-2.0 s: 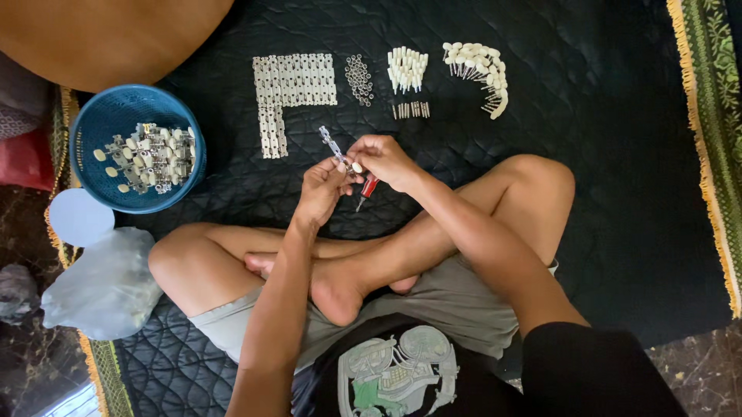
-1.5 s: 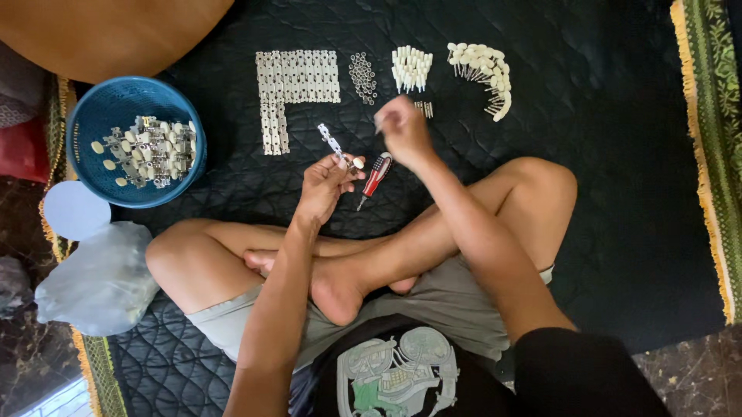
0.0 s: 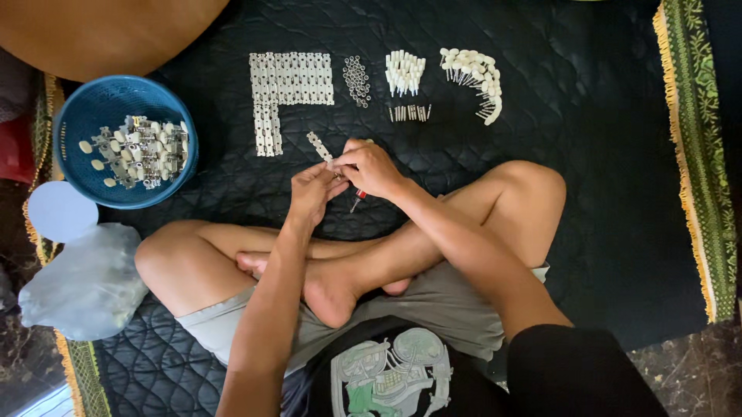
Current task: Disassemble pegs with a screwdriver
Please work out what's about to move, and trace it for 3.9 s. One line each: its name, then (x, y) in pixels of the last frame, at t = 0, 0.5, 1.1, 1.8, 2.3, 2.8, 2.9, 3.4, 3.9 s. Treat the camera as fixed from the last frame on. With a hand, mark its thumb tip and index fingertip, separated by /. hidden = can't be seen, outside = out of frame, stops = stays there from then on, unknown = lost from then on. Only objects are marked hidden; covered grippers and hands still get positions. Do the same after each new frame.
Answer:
cream-knobbed tuning key: (345, 165) (342, 166) (351, 165) (354, 153) (356, 143) (512, 95) (509, 103) (502, 93) (470, 85)
small metal gear: hidden (344, 136) (366, 106) hidden hidden hidden hidden hidden hidden
right hand: (338, 169)/(333, 167) (350, 134)/(345, 132) (369, 107)/(370, 105) (337, 160)/(336, 159) (353, 141)/(350, 134) (513, 100)/(501, 100) (515, 105)/(504, 101) (502, 99)/(496, 96) (473, 92)/(470, 88)

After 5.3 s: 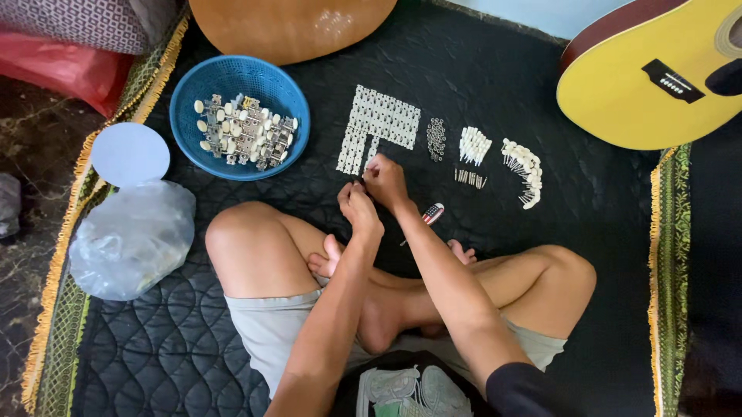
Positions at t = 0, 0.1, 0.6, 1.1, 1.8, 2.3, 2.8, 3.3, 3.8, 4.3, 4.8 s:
three-peg guitar tuner assembly: hidden hidden hidden hidden hidden (217, 131) (369, 153) (429, 187) (435, 192) (428, 189) (442, 190)
left hand: (356, 182)/(351, 182) (357, 182)/(352, 182) (360, 180)/(354, 179) (361, 179)/(353, 177) (337, 174)/(333, 173) (315, 175)/(319, 176) (369, 170)/(374, 173) (430, 189)/(429, 178) (425, 192)/(424, 175) (422, 192)/(423, 173) (428, 188)/(435, 175)
right hand: (366, 172)/(367, 169) (364, 175)/(364, 173) (365, 172)/(364, 168) (365, 169)/(365, 163) (252, 121)/(244, 118) (212, 140)/(213, 134) (362, 174)/(358, 167) (433, 207)/(447, 194) (445, 206)/(442, 201) (440, 206)/(445, 196) (464, 190)/(463, 180)

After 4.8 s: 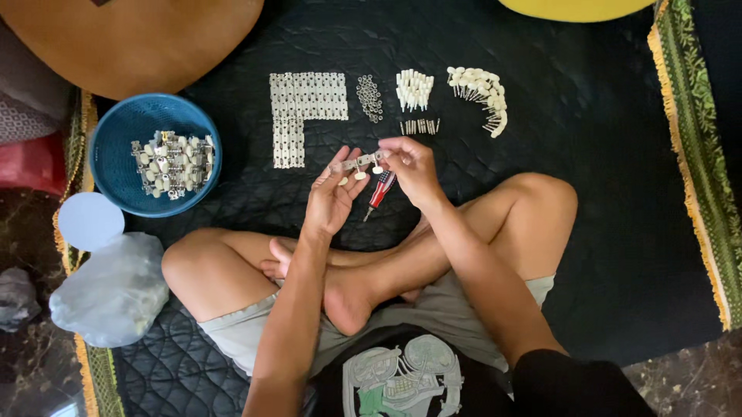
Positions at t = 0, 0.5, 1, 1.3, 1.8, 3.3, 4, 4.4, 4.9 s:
three-peg guitar tuner assembly: (359, 162) (371, 184) (347, 181) (340, 177) stops
flag-patterned screwdriver: (379, 192) (379, 192) (377, 199) (389, 161) (364, 180) (363, 183) (359, 179) (365, 178) (365, 175)
left hand: (340, 166)/(346, 149) (376, 187)/(372, 160) (344, 172)/(342, 158) (338, 172)/(333, 157) (341, 165)/(335, 152) (340, 168)/(339, 157) (339, 174)/(340, 159) stops
right hand: (384, 154)/(381, 142) (369, 166)/(361, 160) (388, 200)/(377, 189) (397, 171)/(404, 166) (363, 187)/(367, 179) (362, 187)/(360, 179) (367, 176)/(375, 180) (362, 180)/(369, 169) (361, 183)/(371, 163)

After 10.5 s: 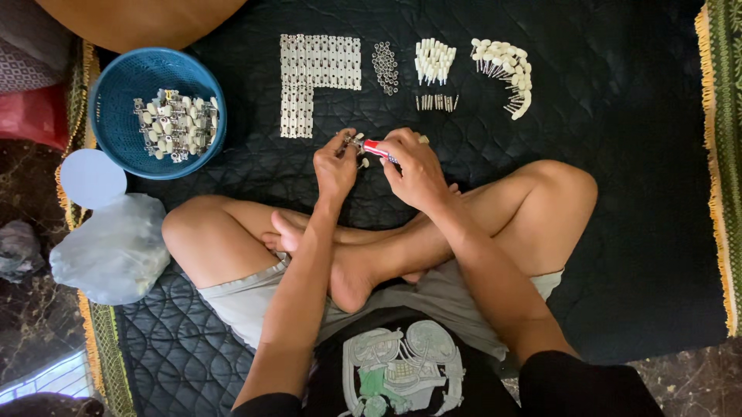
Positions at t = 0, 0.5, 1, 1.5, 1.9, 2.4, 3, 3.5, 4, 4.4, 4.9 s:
three-peg guitar tuner assembly: (355, 148) (357, 150) (357, 150) (358, 151) (358, 151) (358, 152) (359, 156) (357, 156) (375, 172) (375, 175) (369, 166)
flag-patterned screwdriver: (377, 148) (372, 147) (375, 148) (375, 147) (376, 148) (378, 148) (379, 149) (390, 188) stops
cream-knobbed tuning key: (358, 137) (358, 136) (358, 136) (360, 137) (359, 137) (361, 137) (358, 135) (355, 133) (361, 138) (366, 141) (372, 146)
left hand: (351, 145)/(353, 129) (351, 145)/(353, 128) (351, 145)/(353, 129) (354, 145)/(356, 130) (352, 144)/(354, 130) (354, 146)/(357, 131) (343, 136)/(354, 131) (342, 133)/(349, 128) (368, 145)/(372, 142) (368, 150)/(373, 148) (360, 143)/(369, 138)
right hand: (385, 159)/(375, 149) (385, 161)/(375, 155) (388, 161)/(378, 156) (388, 160)/(378, 154) (386, 161)/(377, 153) (387, 160)/(377, 152) (384, 159)/(379, 149) (394, 189)/(391, 180) (373, 153)/(369, 149) (373, 157)/(373, 152) (407, 91)/(404, 89)

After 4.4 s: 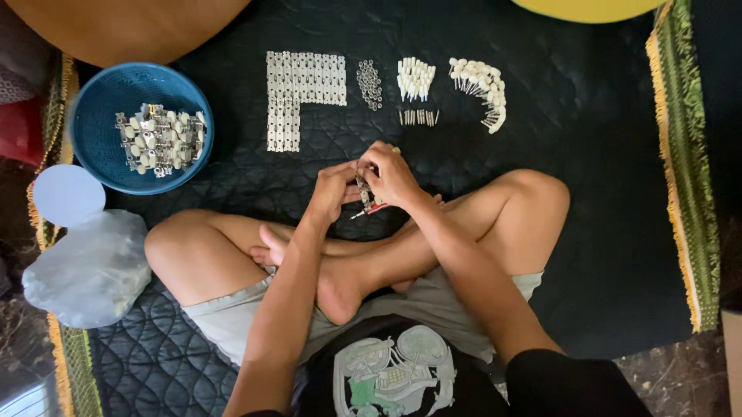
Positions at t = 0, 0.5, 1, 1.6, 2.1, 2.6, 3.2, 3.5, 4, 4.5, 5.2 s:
three-peg guitar tuner assembly: (363, 189) (357, 180) (360, 169) (362, 169) (358, 177) (354, 171) (354, 171) (353, 172) (362, 172) (366, 175) (345, 172)
cream-knobbed tuning key: (354, 156) (360, 161) (364, 153) (362, 154) (356, 161) (354, 154) (354, 152) (354, 154) (366, 153) (382, 127) (505, 106)
small metal tuner post: hidden hidden hidden hidden (380, 125) (446, 116) (437, 116) stops
left hand: (356, 164)/(360, 162) (348, 158)/(357, 153) (351, 149)/(362, 146) (347, 148)/(358, 150) (342, 152)/(353, 153) (341, 150)/(350, 148) (341, 148)/(350, 148) (340, 149)/(352, 150) (366, 164)/(368, 154) (370, 166)/(368, 161) (346, 164)/(346, 156)
right hand: (361, 171)/(361, 167) (393, 108)/(390, 107) (385, 100)/(385, 101) (361, 130)/(354, 133) (384, 122)/(383, 113) (452, 110)/(448, 105) (442, 112)/(437, 109) (438, 111)/(434, 106) (369, 147)/(367, 155) (387, 131)/(383, 126) (509, 107)/(498, 105)

